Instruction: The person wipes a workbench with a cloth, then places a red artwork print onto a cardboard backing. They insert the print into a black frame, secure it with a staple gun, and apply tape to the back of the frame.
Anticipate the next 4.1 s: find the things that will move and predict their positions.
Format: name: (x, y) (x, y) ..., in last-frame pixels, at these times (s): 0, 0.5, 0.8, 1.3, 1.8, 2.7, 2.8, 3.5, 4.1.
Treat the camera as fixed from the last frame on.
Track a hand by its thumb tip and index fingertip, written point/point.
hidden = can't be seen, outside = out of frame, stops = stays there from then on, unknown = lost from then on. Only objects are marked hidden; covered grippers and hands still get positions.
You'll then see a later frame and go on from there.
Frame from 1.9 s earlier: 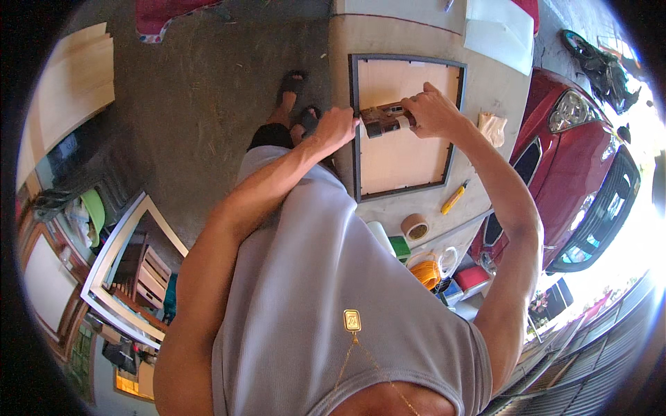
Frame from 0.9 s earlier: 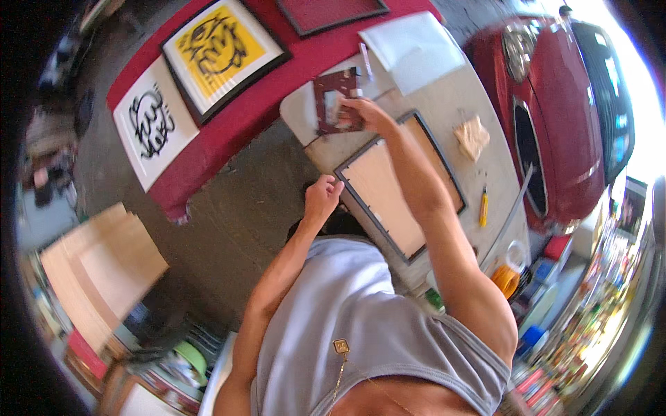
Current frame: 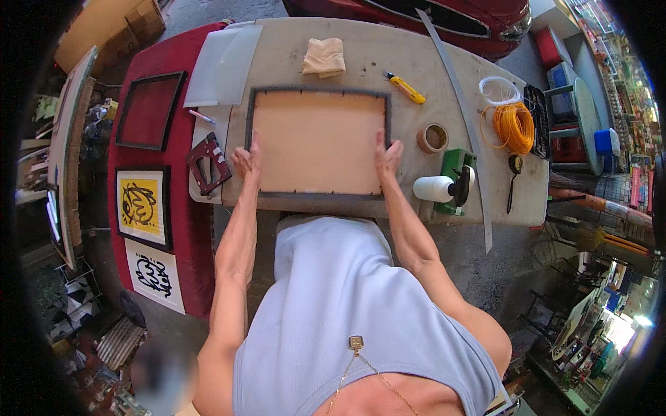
black picture frame with red print: (318, 142) (299, 92) (288, 115) (298, 127) (317, 161) stops
roll of brown tape: (432, 138) (432, 138) (432, 138) (432, 138) (432, 138) (403, 133) (398, 135) (333, 204) (382, 289)
left hand: (256, 134)/(242, 149) (205, 78)/(220, 65) (200, 71)/(219, 73) (200, 89)/(227, 89) (248, 128)/(250, 130) (279, 143)/(264, 123) (294, 140)/(277, 115) (319, 224)/(335, 162) (342, 236)/(353, 220)
right hand: (380, 132)/(391, 139) (459, 90)/(420, 63) (422, 110)/(416, 93) (439, 159)/(426, 132) (389, 148)/(391, 142) (388, 153)/(393, 144) (381, 159)/(385, 148) (330, 233)/(331, 218) (394, 295)/(384, 285)

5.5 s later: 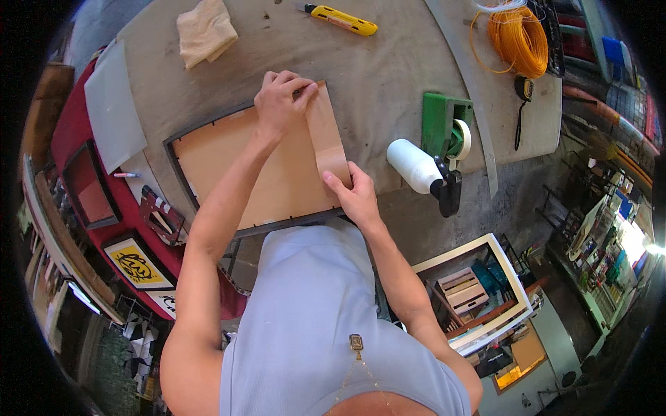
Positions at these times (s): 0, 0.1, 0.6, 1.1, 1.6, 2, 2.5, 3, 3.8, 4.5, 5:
roll of brown tape: (335, 173) (335, 169) (336, 174) (336, 175) (335, 172) (334, 171) (335, 169) (335, 169) (341, 189) (345, 230) (346, 234)
left hand: (313, 89)/(308, 83) (314, 90)/(310, 84) (315, 89)/(311, 86) (312, 100)/(309, 90) (314, 86)/(309, 85) (314, 87)/(311, 84) (314, 86)/(311, 82) (313, 83)/(308, 78) (341, 59)/(325, 62) (336, 53)/(320, 53) (336, 52)/(318, 54)
right hand: (327, 172)/(332, 176) (327, 173)/(333, 177) (327, 175)/(331, 179) (327, 176)/(329, 176) (326, 176)/(331, 175) (323, 176)/(329, 176) (325, 176)/(329, 176) (325, 175)/(329, 173) (331, 201)/(341, 199) (333, 239)/(332, 233) (334, 241)/(333, 235)

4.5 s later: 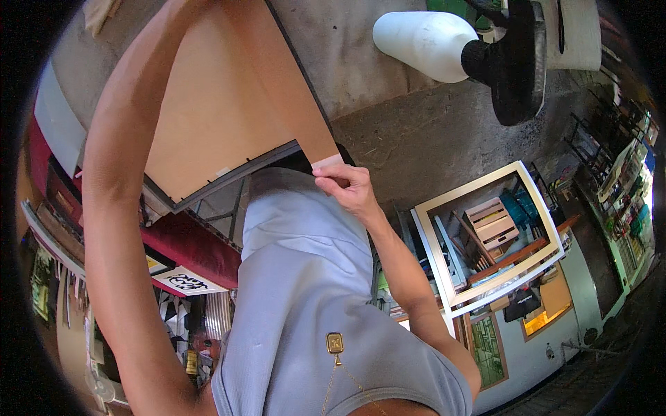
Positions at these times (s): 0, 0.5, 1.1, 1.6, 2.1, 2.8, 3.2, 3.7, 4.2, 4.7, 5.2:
black picture frame with red print: (221, 99) (221, 99) (221, 99) (221, 99) (221, 99) (217, 85) (229, 78) (233, 68) (232, 63) (228, 58) (223, 53)
roll of brown tape: (331, 166) (334, 172) (328, 162) (330, 147) (330, 142) (323, 148) hidden hidden hidden hidden hidden
left hand: outside outside outside outside (327, 119)/(251, 83) (307, 135)/(243, 130) (329, 117)/(282, 143) (315, 121)/(279, 143) (303, 130)/(269, 150) (304, 128)/(274, 147) (306, 126)/(275, 144)
right hand: (319, 181)/(316, 173) (320, 183)/(318, 175) (318, 165)/(317, 162) (327, 140)/(326, 150) (329, 140)/(326, 150) unknown

